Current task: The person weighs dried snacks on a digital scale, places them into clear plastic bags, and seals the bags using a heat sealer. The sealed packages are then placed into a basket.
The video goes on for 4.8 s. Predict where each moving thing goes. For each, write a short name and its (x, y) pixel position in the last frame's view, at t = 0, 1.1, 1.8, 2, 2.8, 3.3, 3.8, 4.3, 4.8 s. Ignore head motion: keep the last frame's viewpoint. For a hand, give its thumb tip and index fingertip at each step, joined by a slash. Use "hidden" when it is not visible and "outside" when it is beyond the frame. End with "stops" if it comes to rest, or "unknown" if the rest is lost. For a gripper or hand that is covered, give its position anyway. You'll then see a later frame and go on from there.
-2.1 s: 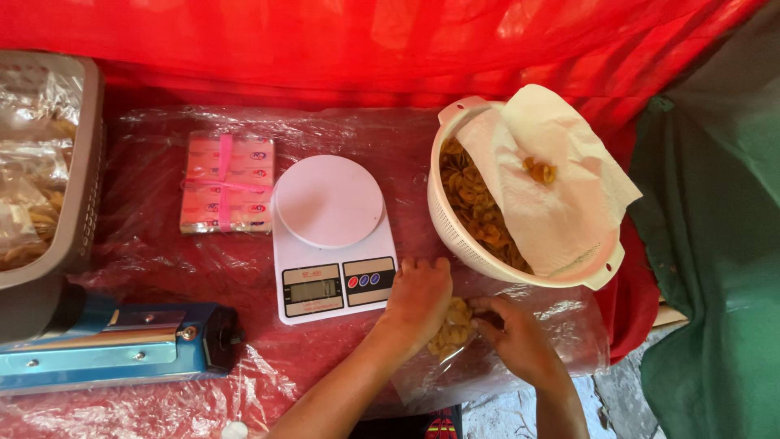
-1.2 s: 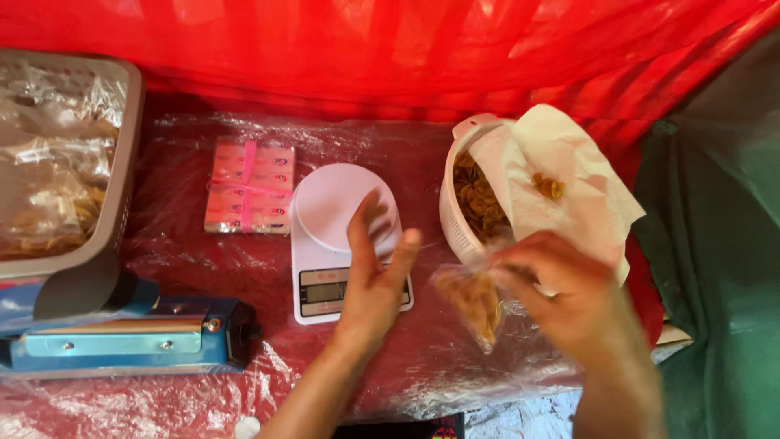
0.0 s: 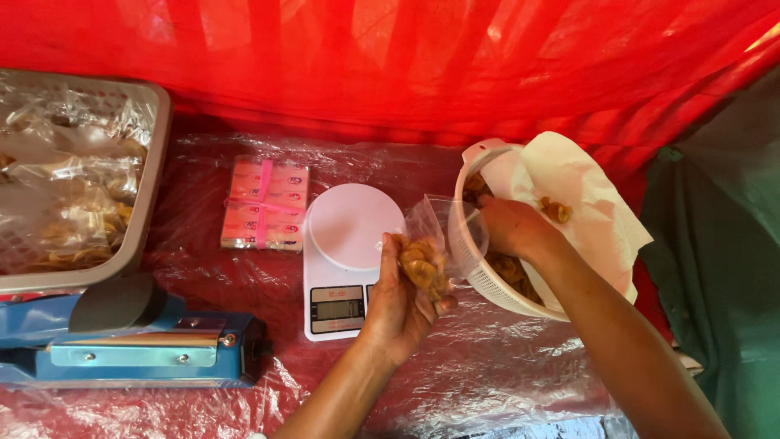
clear plastic bag of snacks: (433, 254) (445, 254) (423, 255) (423, 257) (436, 255) (427, 253) (404, 256) (399, 237) (388, 221)
left hand: (382, 234)/(430, 243) (400, 232)/(451, 244) (381, 240)/(427, 250) (380, 240)/(423, 251) (394, 237)/(442, 246) (383, 236)/(439, 240) (362, 240)/(411, 239) (337, 247)/(343, 231) (360, 232)/(346, 193)
right hand: (476, 231)/(482, 220) (559, 198)/(548, 185) (478, 254)/(476, 242) (483, 253)/(478, 243) (537, 199)/(531, 196) (457, 247)/(451, 229) (427, 252)/(428, 242) (435, 235)/(431, 221) (414, 197)/(407, 187)

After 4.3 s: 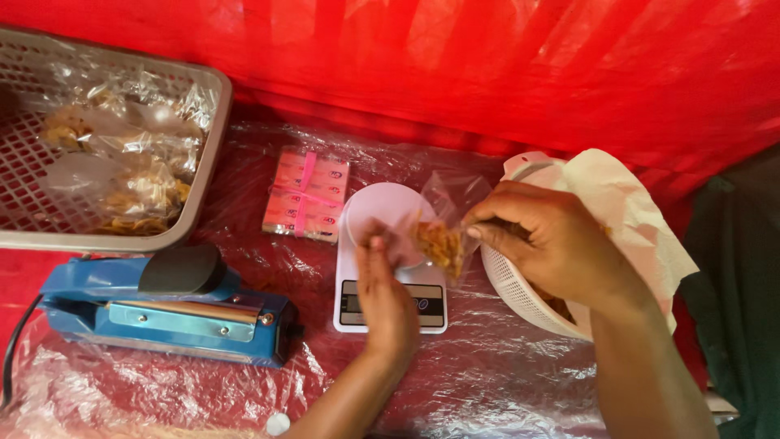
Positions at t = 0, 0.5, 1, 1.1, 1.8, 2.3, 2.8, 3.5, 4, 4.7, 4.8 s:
clear plastic bag of snacks: (441, 237) (428, 221) (394, 224) (393, 224) (398, 229) (398, 229) (401, 228) (404, 227) (404, 225) (407, 236) (408, 236)
pinch of dried snack chips: hidden hidden hidden hidden hidden hidden hidden (538, 252) (511, 220) (408, 220) (408, 227)
left hand: (374, 243)/(379, 228) (402, 229)/(392, 190) (363, 253)/(367, 228) (362, 254)/(366, 228) (360, 251)/(365, 226) (375, 253)/(383, 228) (399, 262)/(396, 232) (394, 250)/(407, 214) (395, 235)/(401, 207) (389, 236)/(404, 206) (388, 237)/(402, 206)
right hand: (475, 238)/(472, 224) (454, 200)/(448, 190) (413, 243)/(406, 248) (413, 246)/(401, 240) (498, 245)/(503, 222) (510, 267)/(503, 245) (523, 257)/(519, 248) (541, 254)/(544, 247) (527, 225)/(523, 209) (413, 233)/(417, 221) (415, 238)/(416, 223)

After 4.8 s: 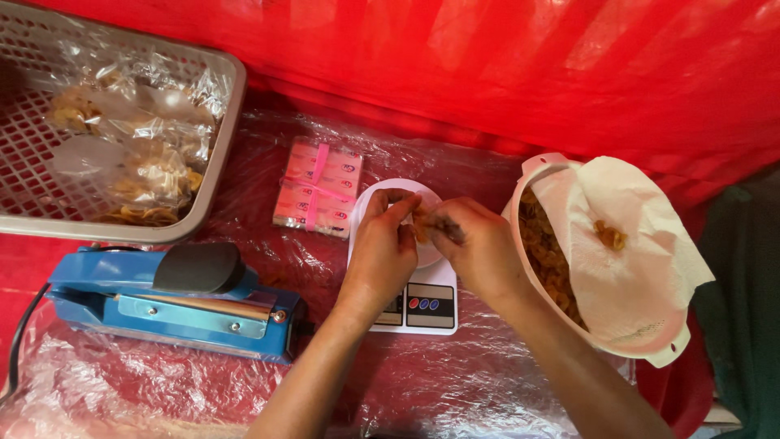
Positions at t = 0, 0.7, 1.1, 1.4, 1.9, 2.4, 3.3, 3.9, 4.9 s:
clear plastic bag of snacks: (422, 230) (407, 229) (404, 229) (400, 228) (411, 232) (421, 232) (417, 223) (415, 232) (416, 229)
left hand: (402, 230)/(417, 199) (409, 249)/(397, 214) (404, 251)/(380, 207) (398, 249)/(375, 209) (414, 263)/(416, 231) (393, 233)/(403, 212) (413, 237)/(405, 219) (419, 252)/(394, 200) (390, 285)/(422, 263)
right hand: (429, 232)/(430, 217) (538, 245)/(545, 233) (528, 248)/(527, 259) (522, 250)/(520, 259) (513, 268)/(506, 236) (482, 265)/(457, 241) (422, 244)/(430, 234) (546, 262)/(567, 262) (531, 279)/(516, 255)

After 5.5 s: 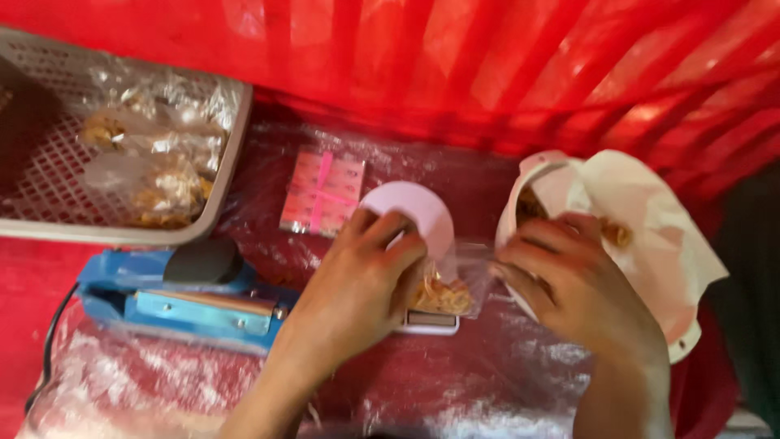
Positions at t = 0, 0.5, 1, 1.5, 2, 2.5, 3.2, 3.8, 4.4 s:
clear plastic bag of snacks: (446, 285) (469, 268) (451, 260) (448, 276) (454, 283) (458, 295) (457, 304) (465, 305) (444, 285)
left hand: (426, 274)/(424, 265) (452, 289)/(457, 252) (447, 282)/(447, 264) (439, 280)/(436, 263) (433, 270)/(436, 263) (452, 289)/(455, 283) (453, 292)/(454, 288) (453, 291)/(452, 288) (423, 262)/(422, 257)
right hand: (500, 277)/(502, 261) (514, 255)/(511, 243) (470, 282)/(469, 261) (495, 264)/(494, 251) (533, 254)/(557, 237) (450, 279)/(466, 272) (484, 277)/(483, 266) (485, 259)/(484, 235) (485, 294)/(495, 276)

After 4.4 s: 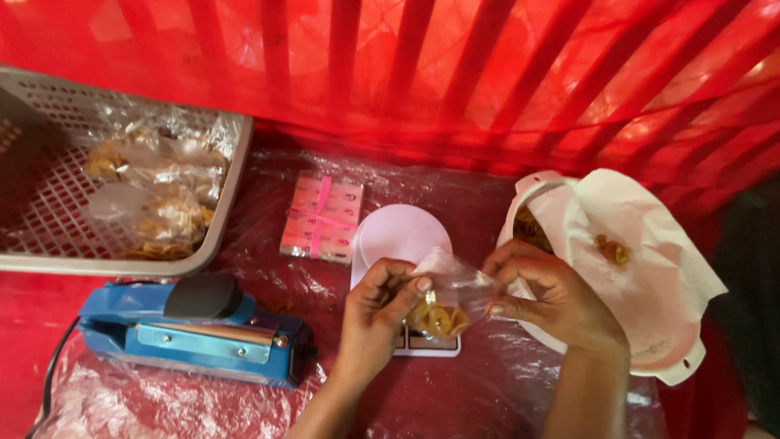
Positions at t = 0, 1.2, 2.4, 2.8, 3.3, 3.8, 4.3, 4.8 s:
clear plastic bag of snacks: (446, 302) (453, 288) (451, 289) (445, 344) (396, 301) (312, 305) (241, 335) (238, 337)
left hand: (423, 280)/(423, 275) (422, 269)/(421, 241) (420, 264)/(425, 256) (450, 300)/(457, 294) (374, 327)/(362, 287) (282, 344)/(235, 307) (236, 359)/(147, 336) (230, 362)/(169, 336)
right hand: (487, 311)/(496, 292) (494, 273)/(491, 262) (491, 287)/(495, 279) (429, 318)/(414, 294) (416, 267)/(395, 261) (303, 262)/(288, 263) (238, 275)/(237, 276) (231, 284)/(231, 280)

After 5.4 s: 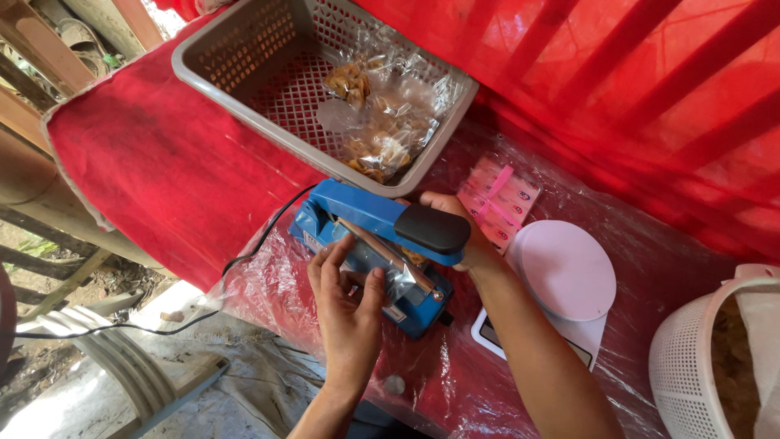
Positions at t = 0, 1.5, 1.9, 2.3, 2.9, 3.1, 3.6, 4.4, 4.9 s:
right hand: (407, 214)/(395, 209) (413, 310)/(400, 282) (412, 314)/(404, 289) (459, 182)/(449, 147) (400, 250)/(367, 221) (400, 253)/(372, 226) (399, 260)/(376, 221) stops

